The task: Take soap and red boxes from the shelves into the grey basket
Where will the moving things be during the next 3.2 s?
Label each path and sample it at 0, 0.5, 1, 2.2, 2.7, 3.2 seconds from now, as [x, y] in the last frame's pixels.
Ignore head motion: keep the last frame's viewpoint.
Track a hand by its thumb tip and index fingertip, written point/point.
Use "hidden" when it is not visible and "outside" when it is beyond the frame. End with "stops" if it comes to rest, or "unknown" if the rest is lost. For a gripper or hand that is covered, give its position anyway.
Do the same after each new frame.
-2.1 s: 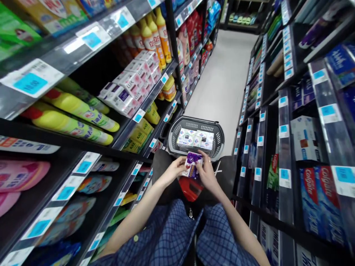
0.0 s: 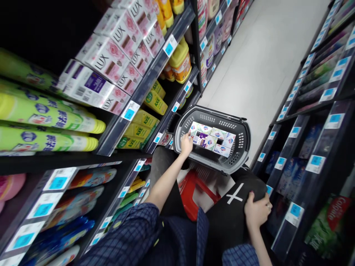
purple and white LUX soap box: [92, 87] [82, 83] [72, 76] [176, 224] [186, 139] [190, 138]
left hand: [191, 137]/[191, 133] [77, 93]/[43, 75] [85, 93]/[54, 77] [166, 214]/[177, 191] [184, 137]/[184, 137] [187, 136]/[187, 134]
right hand: [251, 191]/[267, 194] [247, 189]/[265, 190] [250, 191]/[265, 194] [184, 231]/[193, 202] [241, 194]/[257, 191] [241, 191]/[257, 188]

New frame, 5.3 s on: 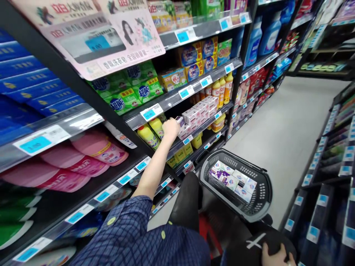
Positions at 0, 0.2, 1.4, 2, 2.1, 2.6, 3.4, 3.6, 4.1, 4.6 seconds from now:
purple and white LUX soap box: [180, 122] [205, 163] [222, 215] [217, 221] [217, 219] [218, 159] [219, 162] [221, 158] [226, 168] [226, 168]
left hand: [178, 124]/[173, 123] [201, 156]/[200, 156] [212, 224]/[231, 200] [211, 234]/[223, 207] [210, 233]/[221, 210] [220, 164]/[214, 158] [223, 167]/[221, 160] [223, 163]/[222, 155] [223, 170]/[229, 166] [220, 167]/[226, 164]
right hand: [265, 238]/[280, 238] [259, 224]/[260, 209] [217, 227]/[221, 206] [223, 235]/[220, 206] [221, 232]/[220, 203] [265, 236]/[277, 237] [264, 235]/[274, 234] stops

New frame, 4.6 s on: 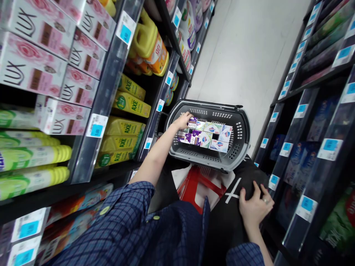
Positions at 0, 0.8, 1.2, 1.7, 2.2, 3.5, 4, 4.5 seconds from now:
purple and white LUX soap box: [195, 123] [194, 124] [194, 124] [188, 123] [188, 123] [194, 124] [192, 124] [187, 123]
left hand: [187, 127]/[193, 118] [186, 127]/[192, 119] [185, 129]/[189, 115] [182, 142]/[185, 133] [187, 138]/[177, 133] [197, 125]/[187, 114] [196, 124]/[187, 116] [188, 138]/[177, 132]

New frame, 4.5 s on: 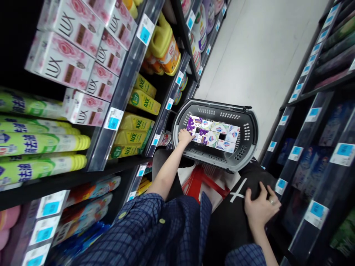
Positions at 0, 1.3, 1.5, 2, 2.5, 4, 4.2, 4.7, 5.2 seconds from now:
purple and white LUX soap box: [203, 137] [200, 139] [198, 145] [204, 137] stops
left hand: [195, 137]/[185, 130] [200, 148]/[196, 131] [203, 149]/[189, 136] [209, 138]/[202, 131] [198, 146]/[202, 131] [196, 130]/[186, 127] [196, 130]/[186, 126] [197, 144]/[196, 128] [196, 142]/[198, 133]

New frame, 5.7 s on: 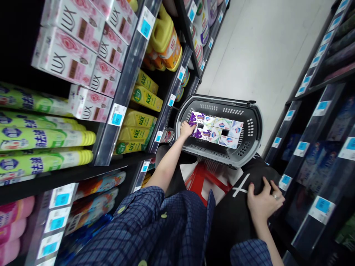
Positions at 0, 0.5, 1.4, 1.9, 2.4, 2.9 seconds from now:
left hand: [195, 125]/[186, 122] [198, 126]/[188, 122] [197, 118]/[193, 111] [205, 120]/[200, 113] [198, 118]/[189, 116] unknown

